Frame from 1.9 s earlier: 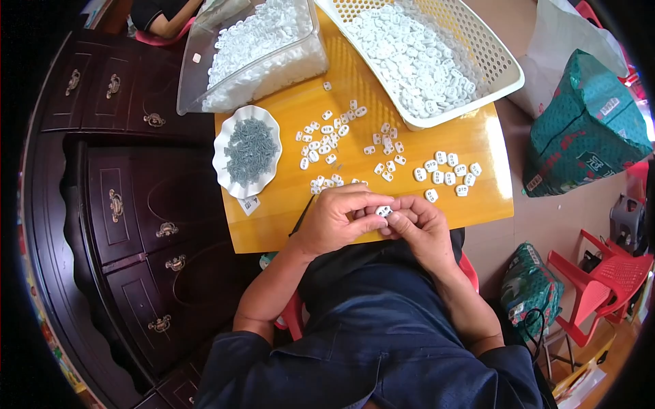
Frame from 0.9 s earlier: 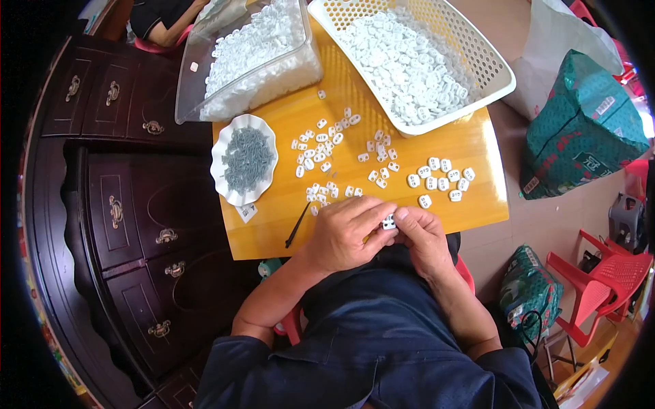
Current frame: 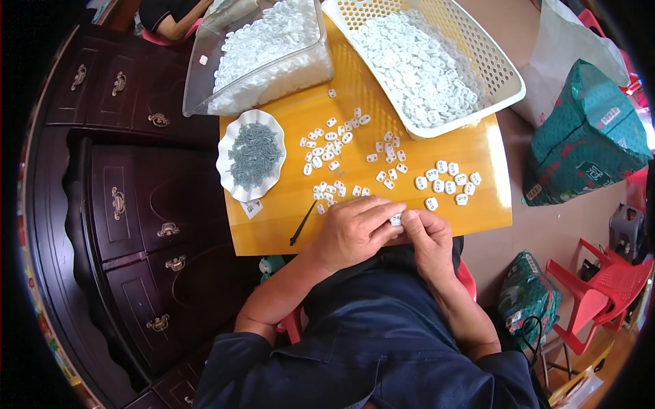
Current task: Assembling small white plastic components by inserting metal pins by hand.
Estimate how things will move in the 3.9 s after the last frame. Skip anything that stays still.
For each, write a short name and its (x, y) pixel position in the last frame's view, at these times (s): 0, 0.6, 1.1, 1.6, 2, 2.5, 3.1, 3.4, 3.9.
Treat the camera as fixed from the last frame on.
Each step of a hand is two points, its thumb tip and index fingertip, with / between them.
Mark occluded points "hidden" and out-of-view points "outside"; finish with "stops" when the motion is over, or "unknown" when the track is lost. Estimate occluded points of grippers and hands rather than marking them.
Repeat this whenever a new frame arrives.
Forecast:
white oval plastic buckle: (396, 219) (410, 214) (431, 206) (434, 204) stops
left hand: (395, 224)/(400, 207) (391, 222)/(394, 203) (363, 126)/(362, 119) (336, 175)/(335, 175) (345, 184)/(343, 183) (351, 177)/(344, 178) (365, 210)/(355, 208) (361, 211)/(355, 207) (350, 198)/(348, 198)
right hand: (407, 214)/(392, 222) (414, 213)/(405, 220) (439, 202)/(439, 202) (443, 207)/(449, 208) (445, 203)/(451, 204) (423, 200)/(428, 200) (376, 199)/(375, 212) (373, 197)/(372, 209) (364, 200)/(366, 200)

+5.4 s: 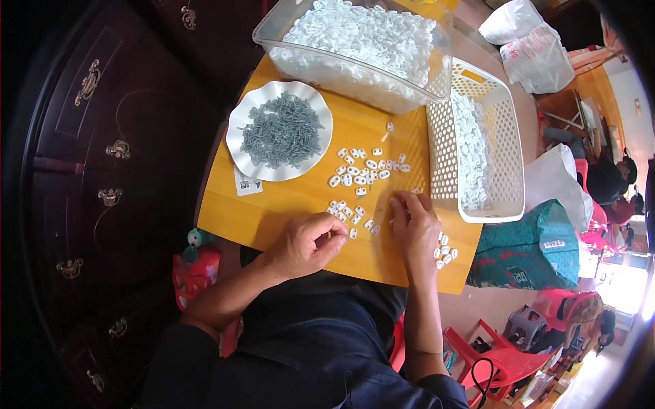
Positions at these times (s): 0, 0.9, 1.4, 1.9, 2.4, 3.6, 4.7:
small white plastic insert: hidden (382, 215) (368, 244) (374, 242) (371, 243) (368, 243) (378, 236)
thin metal pin: hidden (352, 233) (364, 240) (369, 243) (367, 243) (366, 242) (371, 235)
left hand: (341, 238)/(340, 235) (348, 237)/(347, 234) (357, 239)/(358, 235) (362, 243)/(361, 240) (361, 242)/(361, 239) (359, 239)/(363, 238) (366, 229)/(374, 220)
right hand: (401, 202)/(401, 196) (387, 218)/(392, 221) (367, 248)/(368, 239) (379, 244)/(377, 240) (374, 247)/(372, 237) (369, 245)/(370, 241) (378, 239)/(377, 234)

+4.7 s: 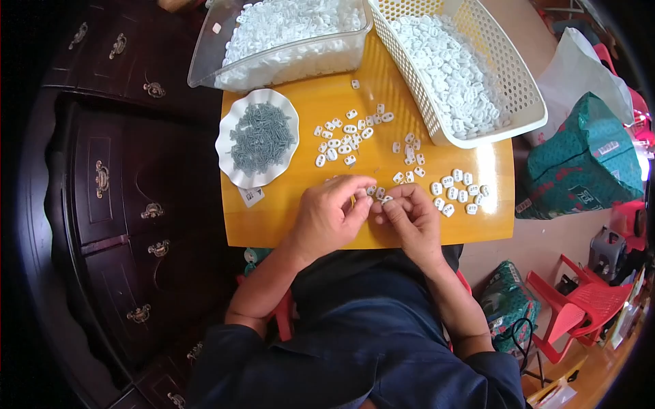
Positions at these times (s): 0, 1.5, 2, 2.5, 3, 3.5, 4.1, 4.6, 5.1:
white oval plastic shell: (350, 129) (377, 181) (380, 190) (385, 194) (390, 195) (396, 198) (400, 200) (401, 197) (409, 196)
left hand: (365, 197)/(368, 185) (374, 185)/(380, 172) (377, 197)/(382, 180) (378, 198)/(385, 185) (389, 207)/(396, 184) (395, 207)/(402, 183) (397, 208)/(402, 188) (401, 204)/(405, 185) (391, 202)/(396, 176)
right hand: (387, 203)/(385, 198) (395, 197)/(393, 191) (396, 198)/(393, 192) (393, 199)/(390, 194) (398, 194)/(389, 192) (408, 190)/(398, 199) (408, 193)/(398, 203) (413, 192)/(400, 199) (421, 188)/(412, 198)

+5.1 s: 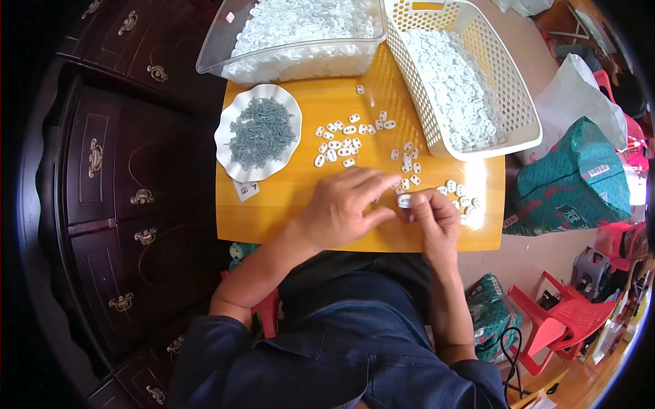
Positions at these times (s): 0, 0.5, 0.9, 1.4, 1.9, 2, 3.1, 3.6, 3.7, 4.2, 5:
white oval plastic shell: (405, 201) (450, 198) (457, 208) (465, 222) stops
left hand: (387, 206)/(394, 181) (374, 181)/(372, 175) (374, 173)/(369, 172) (337, 202)/(337, 197) (341, 195)/(346, 191) (344, 195)/(350, 190) (376, 208)/(374, 200) (377, 210)/(378, 201) (377, 210)/(378, 201) (377, 211)/(376, 204) (372, 207)/(386, 182)
right hand: (417, 195)/(407, 204) (461, 192)/(465, 200) (407, 188)/(413, 188) (400, 153)/(405, 149) (387, 187)/(392, 186) (387, 195)/(389, 193) (395, 214)/(389, 210) (393, 216)/(398, 209) (393, 216)/(398, 209) (391, 216)/(397, 213) (391, 214)/(401, 214)

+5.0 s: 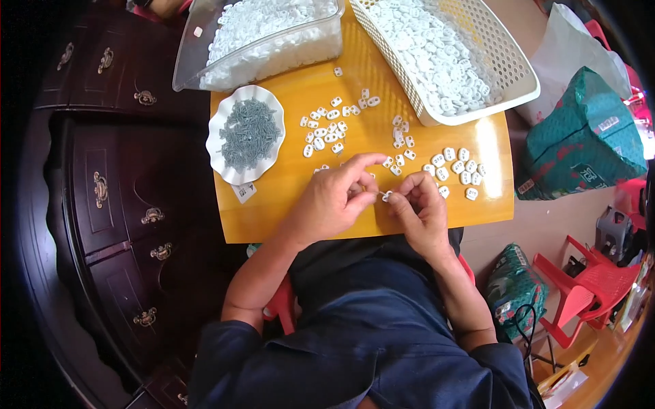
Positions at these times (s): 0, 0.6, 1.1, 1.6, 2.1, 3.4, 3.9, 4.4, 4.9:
white oval plastic shell: (374, 101) (374, 103) (374, 125) (370, 175) (376, 191) (383, 195) (393, 185) (392, 188) (392, 193)
left hand: (369, 190)/(379, 162) (370, 107)/(371, 100) (367, 127)/(364, 124) (365, 174)/(373, 164) (371, 188)/(378, 183) (376, 190)/(384, 186) (390, 199)/(388, 173) (393, 197)/(397, 174) (395, 202)/(399, 177)
right hand: (391, 195)/(402, 193) (387, 195)/(399, 194) (388, 194)/(399, 193) (391, 194)/(402, 191) (390, 196)/(401, 192) (390, 197)/(400, 193) (402, 188)/(409, 181) (405, 190)/(406, 177) (403, 189)/(409, 174)

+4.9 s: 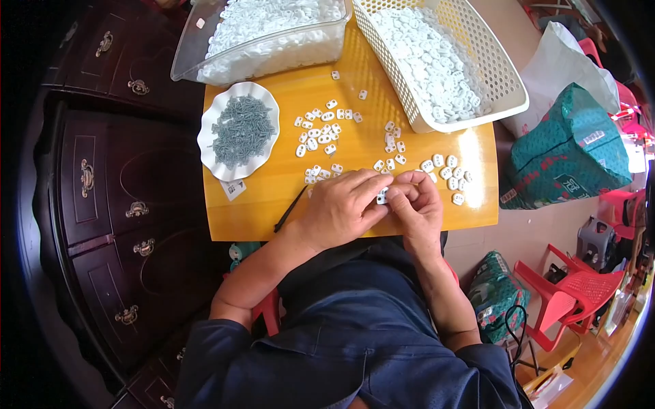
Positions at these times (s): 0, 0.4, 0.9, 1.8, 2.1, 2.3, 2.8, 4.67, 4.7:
white oval plastic shell: (458, 198) (458, 198) (458, 198) (433, 206) (425, 208) (421, 215) hidden hidden hidden
white oval plastic shell: (382, 195) (381, 198) (380, 198) (416, 193) (445, 190) (445, 187) (451, 193) hidden hidden
left hand: (385, 204)/(390, 179) (385, 207)/(387, 184) (385, 206)/(386, 187) (349, 184)/(350, 170) (325, 164)/(322, 160) (336, 160)/(332, 159) (338, 157)/(332, 157) (330, 155)/(327, 153) (330, 155)/(326, 154)
right hand: (393, 192)/(399, 178) (393, 193)/(398, 181) (390, 195)/(395, 188) (424, 190)/(421, 184) (451, 188)/(450, 184) (453, 185)/(453, 179) (412, 215)/(416, 208) (380, 183)/(381, 177) (380, 182)/(381, 177)

